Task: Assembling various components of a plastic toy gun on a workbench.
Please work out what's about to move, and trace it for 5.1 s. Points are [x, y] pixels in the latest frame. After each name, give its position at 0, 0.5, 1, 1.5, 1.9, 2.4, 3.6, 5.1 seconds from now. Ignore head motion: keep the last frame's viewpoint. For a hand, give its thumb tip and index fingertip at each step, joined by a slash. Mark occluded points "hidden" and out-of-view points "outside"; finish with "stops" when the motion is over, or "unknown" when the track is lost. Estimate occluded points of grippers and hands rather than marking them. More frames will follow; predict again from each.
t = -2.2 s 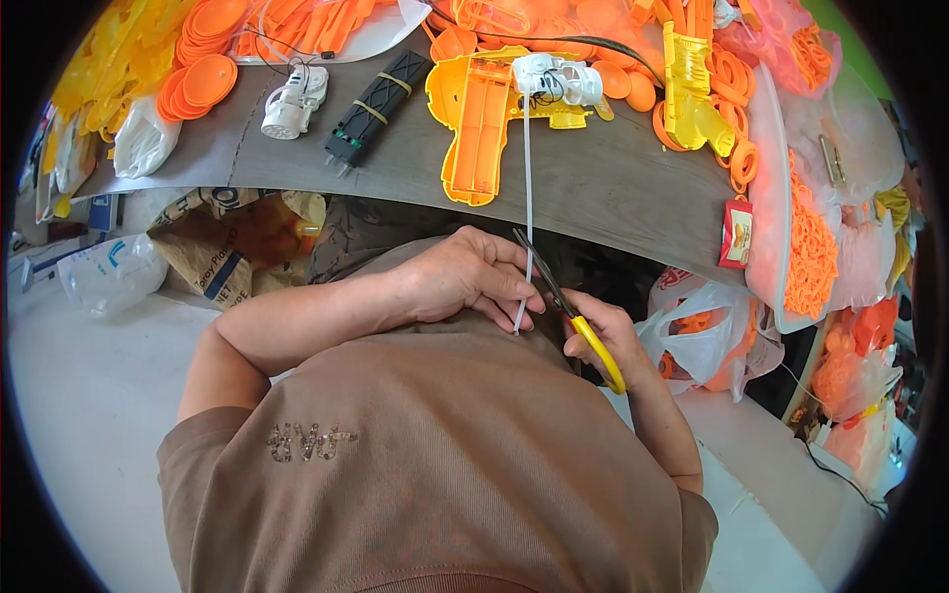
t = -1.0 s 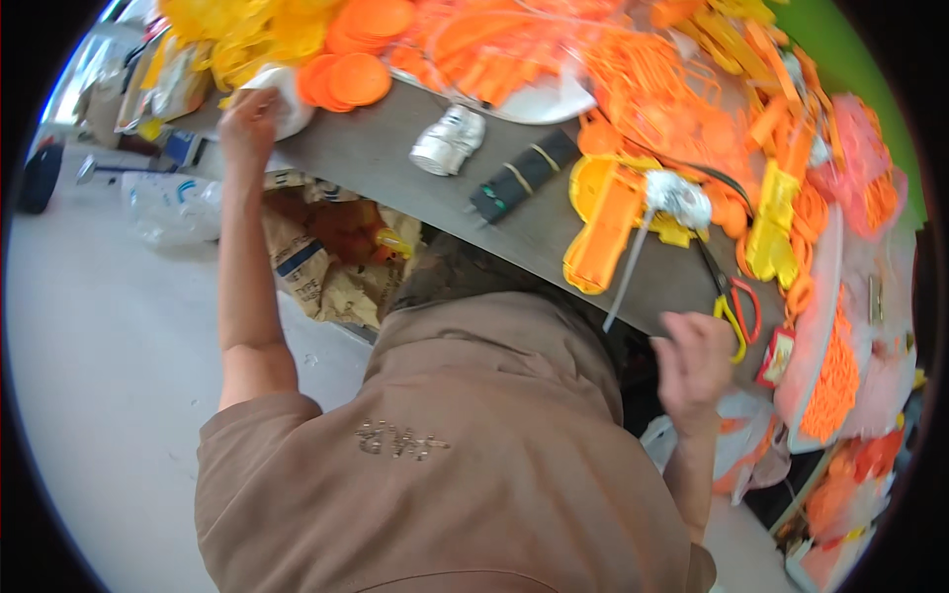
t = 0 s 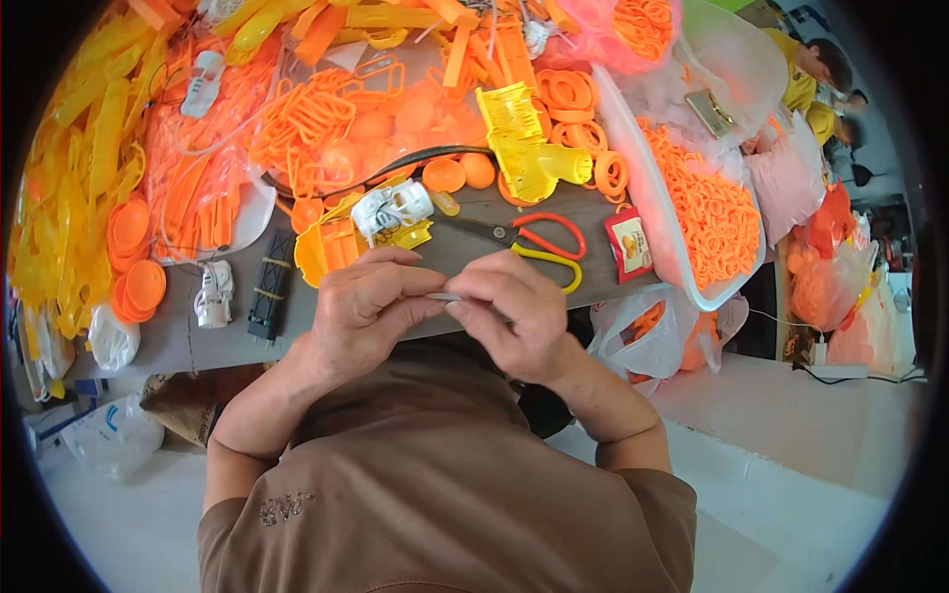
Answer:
long clear plastic tube: [440, 296] [437, 282] [439, 273] [442, 281] [440, 272] [453, 278] [428, 273] [393, 298]
translucent round cap: hidden hidden hidden hidden hidden [518, 263] [440, 265] [413, 291]
left hand: [440, 311]/[438, 288] [430, 296]/[425, 286] [429, 288]/[425, 279] [432, 296]/[426, 287] [432, 285]/[429, 275] [437, 289]/[433, 278] [417, 284]/[415, 278] [412, 319]/[412, 272]
right hand: [467, 291]/[468, 274] [674, 142]/[669, 133] [668, 152]/[671, 147] [678, 141]/[681, 142] [675, 138]/[681, 135] [546, 259]/[531, 231] [445, 287]/[437, 233] [416, 312]/[426, 282]

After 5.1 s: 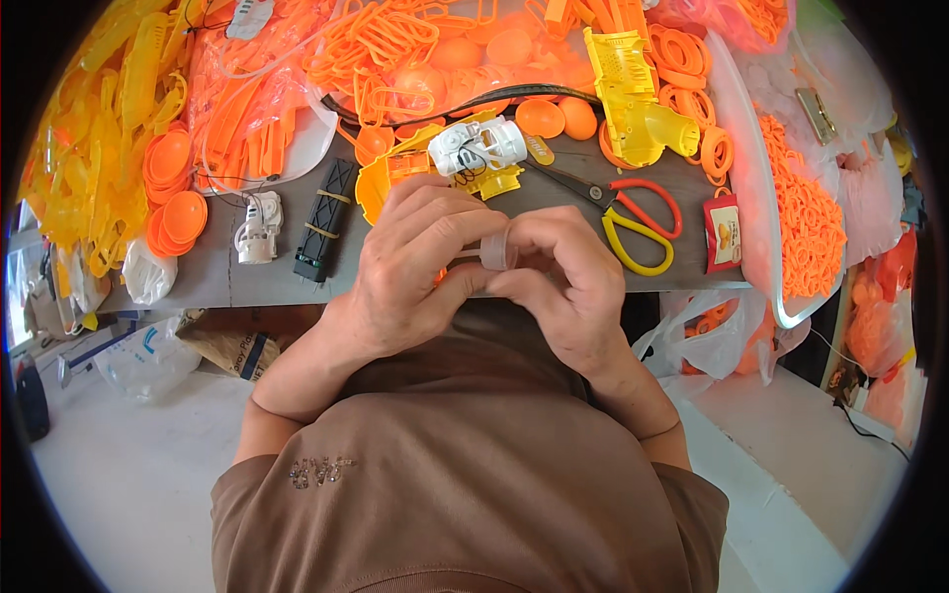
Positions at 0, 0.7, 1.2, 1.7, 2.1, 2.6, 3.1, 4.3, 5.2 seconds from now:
long clear plastic tube: [472, 252] [537, 209] [524, 217] [520, 217] [523, 222] [511, 205] [509, 204] [521, 231] [521, 231]
translucent round cap: [497, 248] [491, 188] [499, 187] [489, 178] hidden hidden hidden [507, 191] [507, 191]
white motor mechanism: [477, 147] [477, 147] [477, 147] [477, 147] [477, 147] [493, 149] [490, 149] [483, 155] [462, 159]
left hand: [490, 278]/[500, 226] [476, 211]/[494, 166] [488, 213]/[500, 164] [488, 194]/[501, 165] [489, 198]/[507, 174] [488, 188]/[501, 171] [474, 201]/[502, 176] [448, 244]/[430, 160] [448, 247]/[430, 166]
right hand: [496, 271]/[514, 239] [603, 234]/[586, 224] [510, 189]/[507, 199] [540, 192]/[534, 165] [533, 204]/[527, 177] [526, 218]/[507, 177] [528, 220]/[509, 176] [526, 183]/[543, 152] [490, 171]/[479, 156]

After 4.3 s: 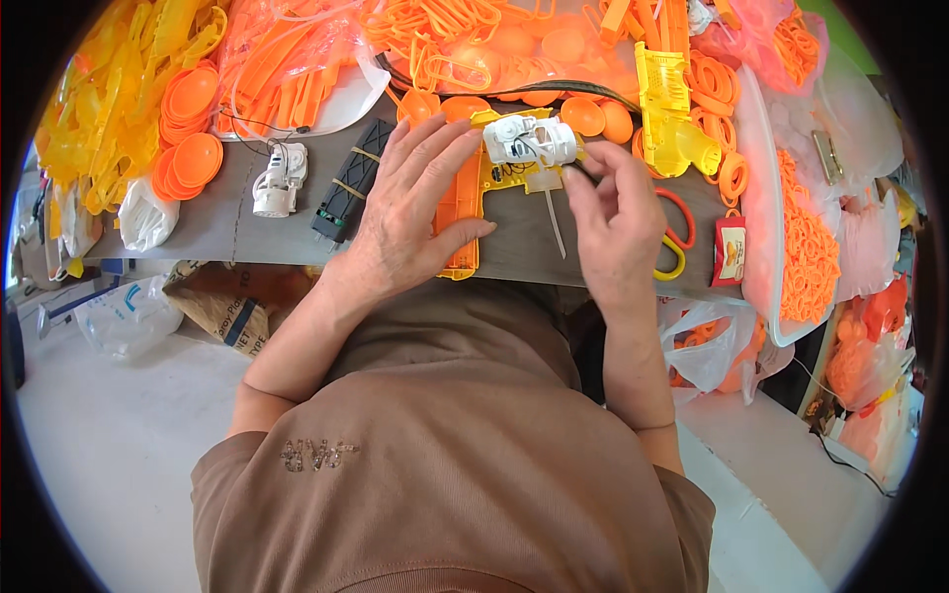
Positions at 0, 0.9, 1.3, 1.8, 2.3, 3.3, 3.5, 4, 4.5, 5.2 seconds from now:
white motor mechanism: [529, 141] [507, 142] [505, 143] [536, 139] stops
small orange ring trigger: hidden hidden hidden hidden hidden [489, 230] [501, 218] [507, 195] [507, 209] [507, 200]
black battery pack with rubber bands: [353, 179] [353, 179] [353, 179] [353, 179] [353, 179] [353, 179] [353, 179] [353, 179] [353, 179] [356, 157]
left hand: [477, 223]/[480, 135] [476, 226]/[476, 142] [475, 223]/[475, 142] [473, 222]/[471, 133] [470, 238]/[466, 143] [496, 216]/[484, 221] [486, 208]/[474, 194] [476, 218]/[498, 167] [487, 222]/[503, 182] [357, 191]/[333, 131]
right hand: [564, 175]/[585, 149] [530, 158]/[524, 141] [522, 160]/[524, 146] [588, 132]/[581, 110] [779, 178]/[782, 181] [491, 264]/[496, 241] [500, 245]/[503, 223] [509, 219]/[519, 211] [511, 222]/[520, 215] [471, 293]/[468, 231]

